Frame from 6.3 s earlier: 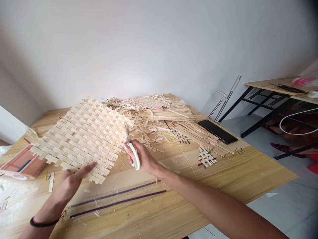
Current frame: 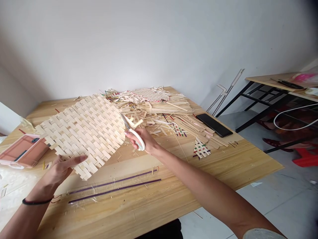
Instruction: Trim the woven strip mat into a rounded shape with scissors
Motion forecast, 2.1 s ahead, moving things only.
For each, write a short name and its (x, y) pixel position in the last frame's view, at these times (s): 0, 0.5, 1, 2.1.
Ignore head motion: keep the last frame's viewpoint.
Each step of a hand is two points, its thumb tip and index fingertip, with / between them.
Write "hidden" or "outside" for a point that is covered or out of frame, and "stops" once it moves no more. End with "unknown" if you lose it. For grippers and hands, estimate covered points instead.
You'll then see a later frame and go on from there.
woven strip mat: hidden hidden (84, 133) (88, 142)

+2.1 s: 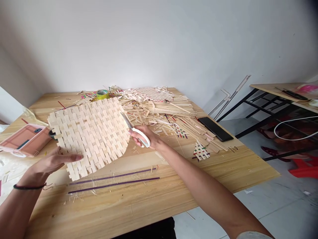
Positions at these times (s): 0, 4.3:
woven strip mat: (89, 135) (97, 145)
left hand: (84, 157)/(82, 156) (83, 147)/(66, 147)

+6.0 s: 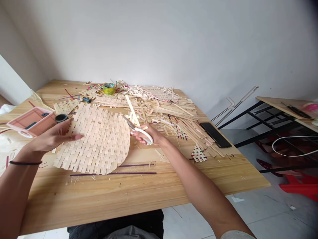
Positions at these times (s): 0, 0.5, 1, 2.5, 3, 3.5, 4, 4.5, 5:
woven strip mat: (94, 141) (94, 142) (94, 143) (93, 133) (79, 105) (89, 112) (96, 125) (100, 124) (100, 124)
white-handled scissors: (138, 129) (138, 130) (137, 130) (143, 123) (142, 117) (142, 126) stops
right hand: (131, 134)/(137, 137) (131, 135)/(139, 139) (130, 135)/(137, 137) (141, 127)/(145, 109) (137, 126)/(140, 108) (134, 132)/(137, 111) (138, 126)/(135, 116) (125, 141)/(123, 127) (119, 150)/(114, 136)

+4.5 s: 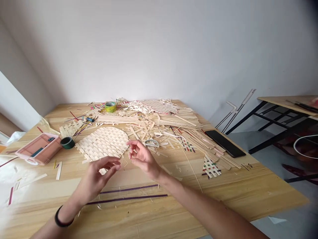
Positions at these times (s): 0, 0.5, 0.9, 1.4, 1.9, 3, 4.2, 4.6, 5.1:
left hand: (119, 166)/(120, 163) (120, 171)/(124, 171) (118, 169)/(121, 170) (118, 169)/(120, 171) (119, 171)/(123, 171) (119, 174)/(120, 177) (118, 170)/(120, 171) (118, 172)/(122, 172) (118, 175)/(121, 176)
right hand: (130, 160)/(127, 145) (124, 171)/(118, 157) (124, 169)/(118, 157) (124, 168)/(117, 157) (125, 172)/(119, 155) (127, 173)/(117, 157) (124, 168)/(117, 159) (124, 171)/(117, 159) (124, 176)/(116, 163)

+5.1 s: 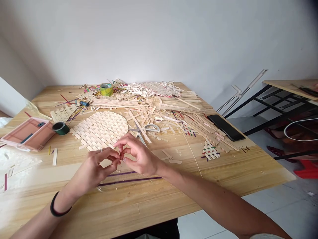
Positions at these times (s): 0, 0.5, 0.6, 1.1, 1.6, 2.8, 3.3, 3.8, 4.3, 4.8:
left hand: (117, 161)/(120, 161) (118, 160)/(119, 162) (118, 160)/(119, 162) (120, 158)/(120, 160) (119, 159)/(120, 161) (107, 144)/(104, 145) (108, 146)/(107, 147) (112, 150)/(110, 151) (117, 155)/(118, 154) (112, 159)/(115, 162)
right hand: (123, 161)/(114, 149) (124, 160)/(115, 149) (124, 160)/(114, 149) (125, 157)/(117, 145) (124, 160)/(115, 149) (137, 136)/(129, 130) (143, 130)/(138, 120) (146, 133)/(140, 119) (126, 176)/(129, 181) (125, 180)/(129, 183)

